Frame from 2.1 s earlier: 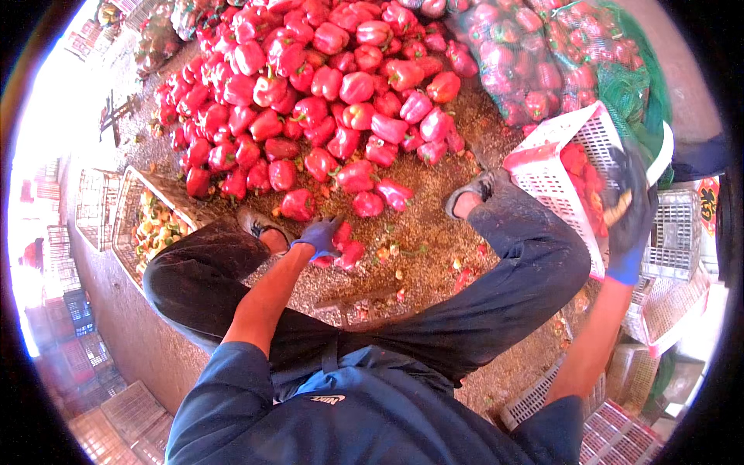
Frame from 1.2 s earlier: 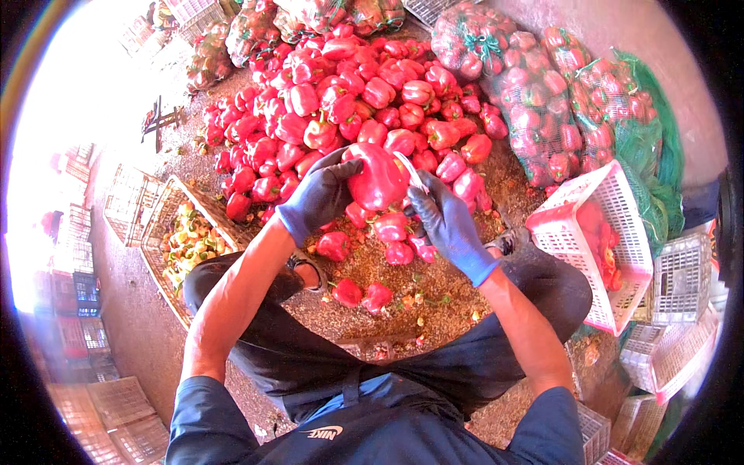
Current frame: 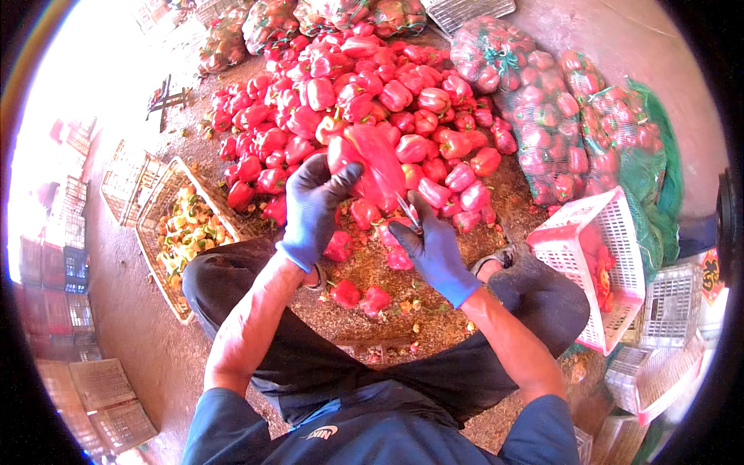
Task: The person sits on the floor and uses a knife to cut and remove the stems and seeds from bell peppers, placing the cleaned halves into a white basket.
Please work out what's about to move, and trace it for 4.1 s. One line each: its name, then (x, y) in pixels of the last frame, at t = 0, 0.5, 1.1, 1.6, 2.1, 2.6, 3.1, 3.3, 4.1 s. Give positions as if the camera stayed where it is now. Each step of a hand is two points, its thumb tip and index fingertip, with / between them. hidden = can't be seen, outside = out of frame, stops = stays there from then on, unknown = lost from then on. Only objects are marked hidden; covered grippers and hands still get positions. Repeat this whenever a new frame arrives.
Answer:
curved knife with wooden handle: (410, 214) (431, 181) (456, 175) (453, 182) (452, 186) (463, 187) (617, 198) (675, 233) (559, 199)
red bell pepper: (370, 166) (398, 195) (405, 177) (395, 190) (396, 193) (396, 195) (563, 189) (645, 224) hidden
left hand: (356, 165)/(353, 156) (385, 214)/(387, 191) (360, 174)/(377, 158) (395, 212)/(391, 195) (388, 205)/(391, 201) (376, 215)/(373, 190) (382, 184)/(384, 175) (247, 153)/(248, 136) (336, 183)/(354, 206)
right hand: (391, 227)/(416, 193) (395, 211)/(413, 171) (417, 175)/(421, 168) (414, 185)/(414, 185) (410, 189)/(415, 189) (418, 192)/(431, 177) (584, 189)/(600, 169) (648, 239)/(659, 217) (558, 185)/(540, 180)

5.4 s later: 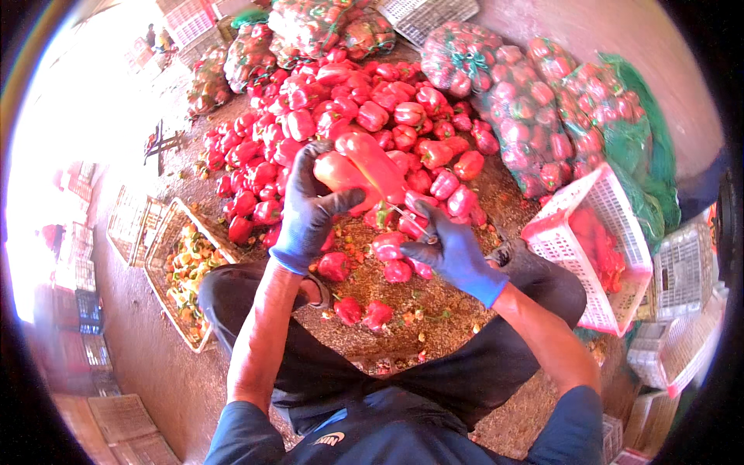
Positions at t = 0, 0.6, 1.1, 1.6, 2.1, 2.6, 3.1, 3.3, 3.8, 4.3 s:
curved knife with wooden handle: (413, 221) (403, 194) (405, 196) (414, 196) (444, 173) (431, 182) (442, 178) (499, 155) (491, 196) (510, 180)
red bell pepper: (360, 171) (372, 218) (362, 246) (378, 223) (385, 214) (383, 216) (393, 222) (425, 186) (432, 215) (445, 203)
left hand: (367, 196)/(334, 146) (362, 225)/(357, 191) (348, 242)/(360, 201) (359, 225)/(376, 227) (368, 239)/(375, 212) (364, 232)/(392, 238) (391, 254)/(378, 240) (362, 248)/(357, 252) (404, 221)/(434, 242) (374, 248)/(378, 241)
right hand: (404, 249)/(421, 203) (374, 235)/(389, 183) (378, 235)/(374, 215) (380, 227)/(390, 191) (407, 192)/(409, 180) (390, 209)/(400, 182) (403, 202)/(409, 182) (448, 174)/(452, 158) (447, 219)/(457, 188) (465, 198)/(472, 175)

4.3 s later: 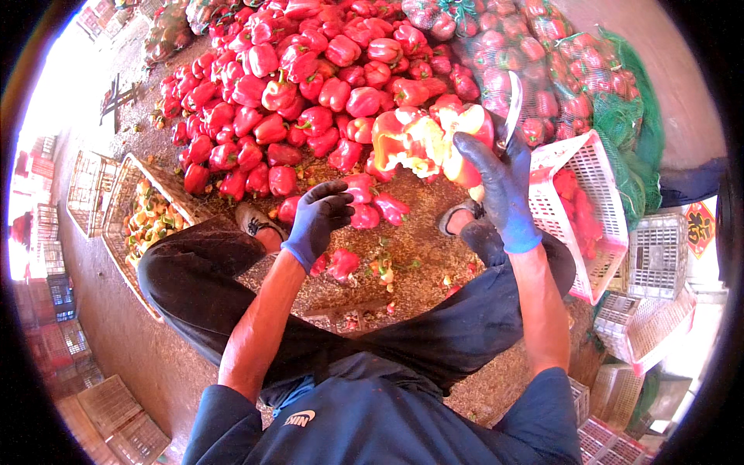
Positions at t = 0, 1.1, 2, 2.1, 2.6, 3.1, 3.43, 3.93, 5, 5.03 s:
curved knife with wooden handle: (510, 126) (598, 168) (657, 206) (657, 218) (620, 141) (511, 137) (489, 153) (445, 144) (376, 184) (379, 180)
red bell pepper: (432, 142) (549, 160) (626, 188) (630, 208) hidden hidden hidden hidden hidden hidden
red bell pepper: (343, 264) (343, 264) (343, 264) (343, 264) (343, 264) (366, 268) (391, 200) (396, 141) (311, 125) (306, 121)
left hand: (342, 191)/(346, 183) (384, 283)/(404, 263) (169, 168)/(172, 141) (134, 210)/(127, 175) (328, 213)/(312, 194) (374, 282)/(353, 255) (399, 226)/(372, 184) (391, 174)/(367, 110) (311, 144)/(307, 115) (302, 139)/(303, 113)
right hand: (457, 138)/(464, 114) (583, 173)/(581, 151) (636, 213)/(644, 196) (630, 222)/(642, 203) (590, 149)/(594, 119) (478, 147)/(475, 130) (459, 157)/(454, 152) (404, 163)/(409, 151) (359, 206)/(378, 153) (363, 204)/(380, 154)

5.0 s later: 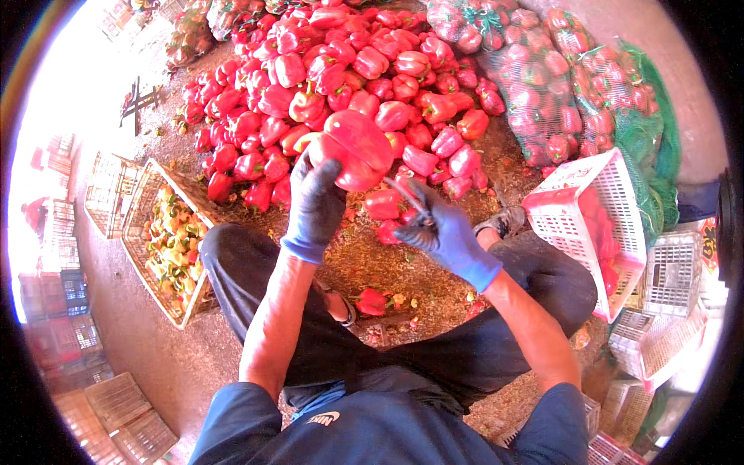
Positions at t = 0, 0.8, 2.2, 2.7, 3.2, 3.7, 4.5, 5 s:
curved knife with wooden handle: (414, 203) (464, 175) (469, 165) (476, 158) (544, 163) (692, 242) (651, 198) (597, 178)
red bell pepper: (352, 150) (416, 212) (427, 201) (405, 192) (491, 186) (667, 221) hidden hidden
left hand: (340, 162)/(339, 133) (405, 220)/(418, 192) (409, 223)/(409, 183) (360, 158)/(360, 147) (218, 156)/(216, 143) (168, 193)/(163, 179) (366, 199)/(368, 167) (382, 226)/(383, 196)
right hand: (398, 227)/(415, 176) (424, 209)/(417, 180) (432, 195)/(423, 169) (431, 181)/(428, 151) (501, 175)/(503, 143) (675, 225)/(686, 218) (640, 190)/(645, 172) (587, 168)/(571, 158)

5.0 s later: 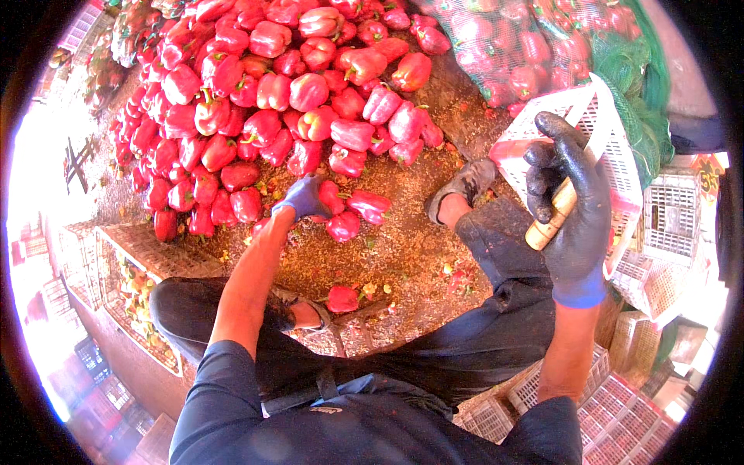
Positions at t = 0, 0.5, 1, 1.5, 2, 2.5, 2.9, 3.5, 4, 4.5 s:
curved knife with wooden handle: (589, 157) (453, 137) (332, 178) (296, 176) (315, 188) (317, 161) (334, 159) (538, 106) (454, 158) (339, 178)
red bell pepper: (328, 198) (317, 158) (246, 179) (228, 212) (260, 260) (244, 242) (268, 246) (225, 216) (260, 224) (282, 228)
left hand: (329, 216)/(322, 181) (318, 170)/(296, 124) (270, 201)/(228, 132) (240, 207)/(225, 160) (256, 258)/(267, 184) (193, 209)/(223, 149) (275, 240)/(248, 175) (244, 207)/(229, 163) (272, 221)/(259, 164) (230, 205)/(270, 174)
right hand: (572, 144)/(543, 122) (435, 147)/(418, 140) (299, 218)/(328, 155) (264, 263)/(287, 128) (281, 271)/(280, 188) (284, 240)/(287, 156) (300, 235)/(299, 156) (454, 137)/(523, 61) (407, 229)/(445, 104) (293, 240)/(303, 182)

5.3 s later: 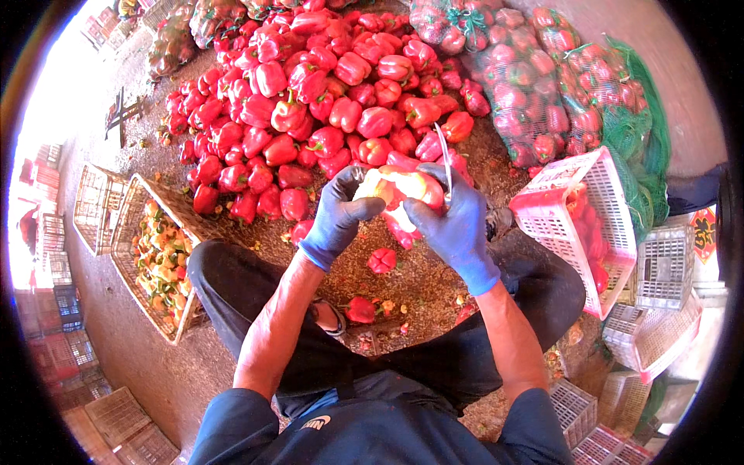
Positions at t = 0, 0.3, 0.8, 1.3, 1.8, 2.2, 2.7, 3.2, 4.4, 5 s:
curved knife with wooden handle: (448, 180) (438, 190) (617, 175) (606, 176) (535, 169) (461, 175) (400, 172) (432, 180) (469, 166) (470, 174)
red bell pepper: (405, 195) (402, 190) (580, 157) hidden hidden hidden hidden hidden hidden hidden
red bell pepper: (295, 203) (295, 203) (295, 203) (295, 203) (306, 214) (266, 134) (369, 130) (322, 107) (417, 188) (410, 197)
left hand: (380, 201)/(377, 179) (381, 194)/(369, 176) (165, 213)/(146, 198) (284, 210)/(261, 196) (311, 213)/(300, 212) (260, 148)/(285, 131) (388, 181)/(333, 89) (325, 113)/(321, 84) (393, 209)/(395, 138) (369, 129)/(366, 118)
right hand: (413, 199)/(424, 164) (411, 204)/(424, 172) (583, 180)/(612, 158) (581, 172)/(586, 153) (499, 171)/(504, 156) (430, 182)/(433, 162) (366, 199)/(413, 130) (403, 198)/(422, 156) (421, 186)/(430, 159) (429, 193)/(429, 171)

